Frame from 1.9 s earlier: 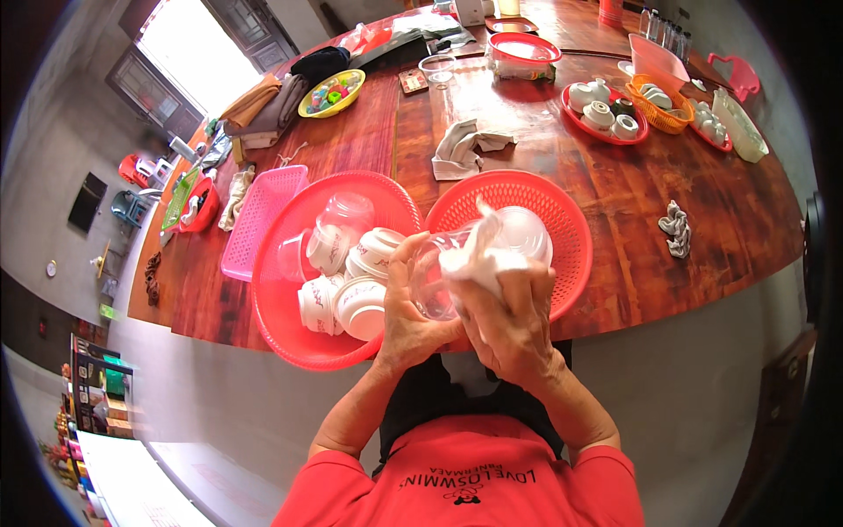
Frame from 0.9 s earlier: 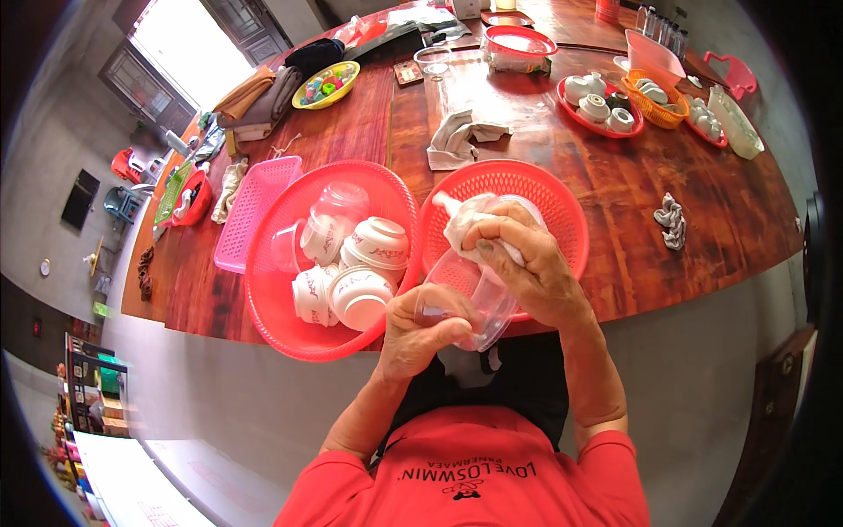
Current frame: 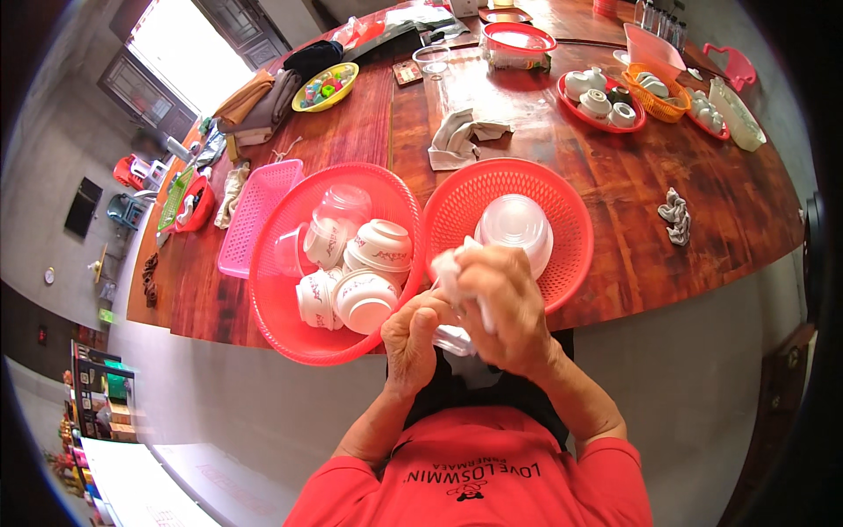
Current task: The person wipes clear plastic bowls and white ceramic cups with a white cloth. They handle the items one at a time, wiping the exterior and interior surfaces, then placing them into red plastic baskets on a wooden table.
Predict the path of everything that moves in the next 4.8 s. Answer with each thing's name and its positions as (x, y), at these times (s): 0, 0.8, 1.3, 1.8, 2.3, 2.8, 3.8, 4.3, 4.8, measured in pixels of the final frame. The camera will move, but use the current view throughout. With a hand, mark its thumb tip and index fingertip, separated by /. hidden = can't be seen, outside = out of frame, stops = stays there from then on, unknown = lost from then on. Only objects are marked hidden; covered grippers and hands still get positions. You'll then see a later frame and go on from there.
white wiping cloth: (456, 273) (459, 285) (479, 290) (483, 291) (485, 266) (452, 327) (441, 298) (424, 295) (467, 272)
clear plastic bowl: (456, 310) (457, 261) (447, 275) (433, 265) (467, 293) (454, 299) (450, 295) (448, 290) (472, 329)
left hand: (427, 306)/(450, 311) (393, 268)/(427, 269) (416, 276)/(431, 278) (395, 272)/(413, 268) (458, 325)/(465, 313) (484, 352)/(477, 310) (479, 354)/(471, 333) (474, 346)/(464, 328) (488, 375)/(478, 358)
right hand: (463, 295)/(461, 286) (458, 318)/(454, 306) (472, 310)/(476, 292) (478, 301)/(482, 278) (472, 263)/(471, 242) (456, 331)/(453, 320) (450, 311)/(443, 292) (442, 315)/(432, 294) (467, 280)/(457, 268)

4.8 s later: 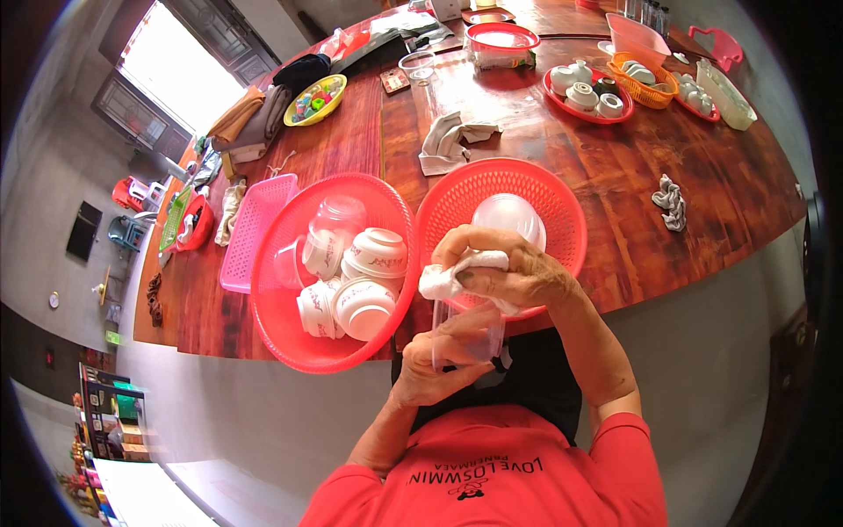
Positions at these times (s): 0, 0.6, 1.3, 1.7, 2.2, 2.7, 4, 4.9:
white wiping cloth: (458, 274) (442, 335) (447, 250) (397, 316) (456, 258) (439, 264) (467, 256) (390, 283)
clear plastic bowl: (468, 329) (446, 358) (459, 309) (424, 276) (441, 315) (420, 314) (438, 292) (427, 259)
left hand: (488, 374)/(476, 357) (442, 399)/(459, 357) (476, 357)/(473, 350) (459, 332)/(442, 285) (457, 373)/(443, 353) (376, 362)/(389, 331) (407, 302)/(412, 291) (355, 282)/(400, 247)
right hand: (459, 281)/(448, 270) (451, 347)/(433, 334) (452, 251)/(447, 233) (424, 341)/(407, 326) (454, 269)/(449, 260) (452, 277)/(446, 256) (469, 270)/(462, 239) (426, 340)/(404, 320)

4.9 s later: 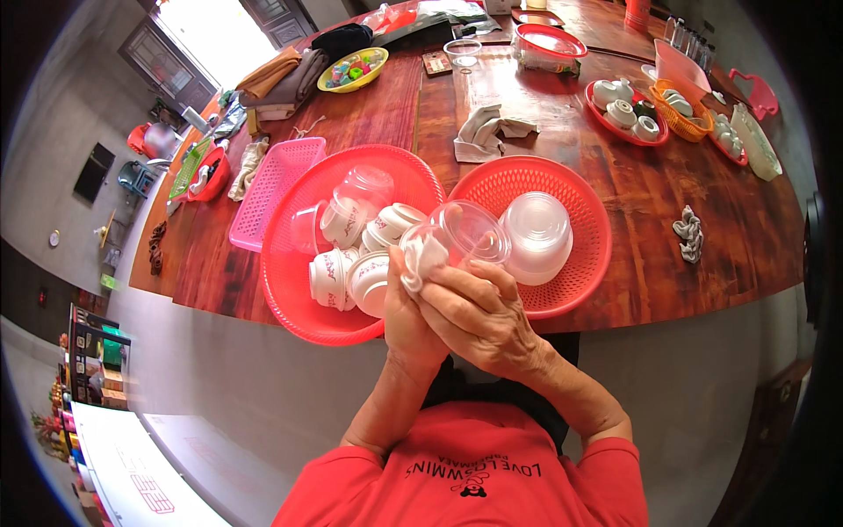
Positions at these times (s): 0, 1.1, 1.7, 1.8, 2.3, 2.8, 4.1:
white wiping cloth: (421, 261) (519, 268) (518, 258) (474, 231) (455, 268) (461, 342) (454, 339)
clear plastic bowl: (464, 242) (464, 269) (455, 261) (455, 259) (468, 261) (465, 274) (450, 287)
left hand: (385, 254)/(439, 225) (458, 304)/(426, 215) (414, 257)/(406, 228) (420, 259)/(413, 230) (434, 259)/(425, 226) (455, 309)/(433, 226) (414, 301)/(431, 233)
right hand: (447, 324)/(430, 300) (516, 251)/(519, 248) (510, 268)/(518, 239) (474, 269)/(475, 238) (448, 323)/(438, 296) (457, 345)/(430, 308) (459, 359)/(431, 329)

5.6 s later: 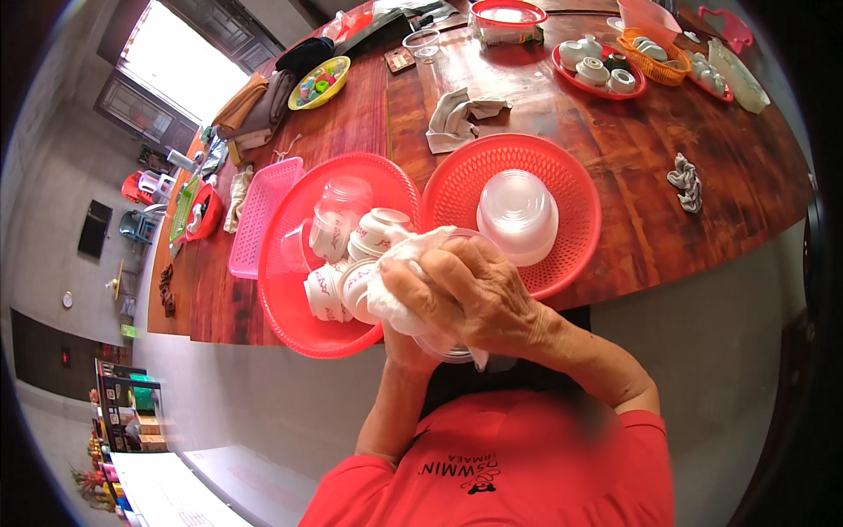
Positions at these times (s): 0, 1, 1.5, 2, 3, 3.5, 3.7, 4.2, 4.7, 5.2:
white wiping cloth: (402, 283) (452, 242) (437, 269) (456, 257) (428, 289) (452, 322) (458, 306) (452, 305) (496, 256) (475, 292)
clear plastic bowl: (454, 300) (428, 301) (433, 316) (429, 287) (430, 279) (397, 267) (403, 255) (404, 261) (429, 331) (398, 299)
left hand: (436, 290)/(418, 249) (406, 310)/(403, 243) (366, 315)/(415, 240) (429, 313)/(402, 232) (375, 297)/(392, 239) (323, 265)/(373, 235) (344, 250)/(375, 227) (338, 270)/(378, 232) (363, 303)/(443, 260) (346, 278)/(406, 249)
right hand: (426, 304)/(397, 275) (443, 262)/(438, 216) (454, 274)/(445, 246) (475, 264)/(478, 223) (435, 318)/(409, 277) (471, 341)/(448, 314) (471, 325)/(457, 300) (448, 318)/(448, 302) (484, 236)/(491, 198) (481, 313)/(466, 279)

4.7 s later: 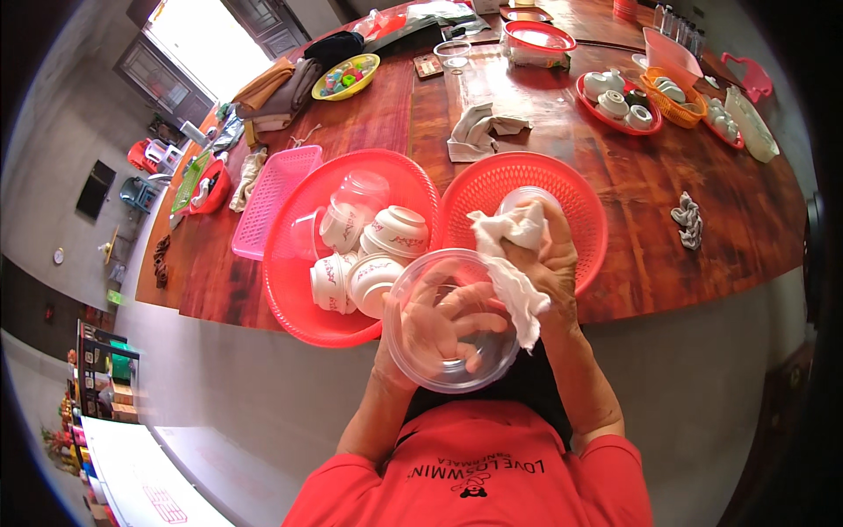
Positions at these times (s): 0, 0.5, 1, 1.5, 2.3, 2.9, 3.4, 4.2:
white wiping cloth: (511, 263) (487, 295) (453, 256) (430, 353) (458, 355) (483, 352) (485, 352) (522, 349)
clear plastic bowl: (452, 320) (426, 289) (437, 297) (431, 301) (390, 284) (296, 247) (312, 228) (312, 231)
left hand: (380, 291)/(461, 260) (362, 266)/(424, 246) (359, 281)/(422, 250) (363, 274)/(424, 251) (372, 274)/(370, 243) (308, 232)/(270, 221) (330, 222)/(287, 200) (541, 255)/(513, 179)
right hand: (503, 243)/(513, 208) (490, 316)/(480, 281) (464, 269)/(472, 236) (448, 351)/(429, 338) (481, 357)/(455, 335) (501, 359)/(480, 338) (508, 354)/(483, 339) (539, 361)/(523, 334)

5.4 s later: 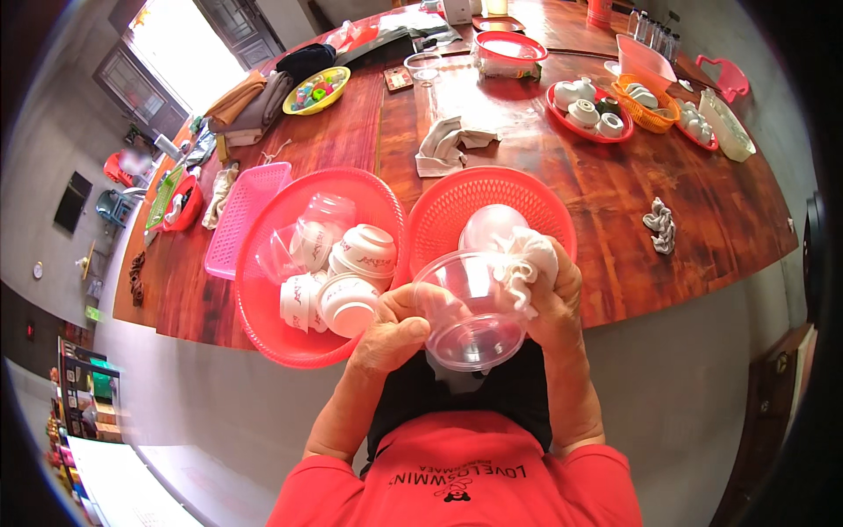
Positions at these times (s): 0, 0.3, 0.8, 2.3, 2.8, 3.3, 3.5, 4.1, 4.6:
white wiping cloth: (523, 266) (480, 262) (473, 244) (465, 282) (447, 270) (402, 346) (441, 291) (468, 287) (449, 287)
clear plastic bowl: (470, 310) (468, 299) (470, 296) (470, 331) (448, 316) (438, 274) (442, 297) (470, 338) (443, 317)
left hand: (420, 317)/(441, 287) (461, 330)/(461, 310) (477, 341)/(475, 318) (469, 383)/(473, 334) (469, 354)/(460, 333) (454, 337)/(450, 294) (460, 356)/(453, 332) (435, 406)/(453, 354) (455, 361)/(443, 335)
right hand: (525, 268)/(514, 243) (477, 291)/(474, 250) (471, 267)/(464, 237) (462, 304)/(451, 273) (446, 281)/(446, 244) (424, 346)/(416, 326) (444, 310)/(444, 279) (467, 304)/(452, 272) (447, 303)/(450, 271)

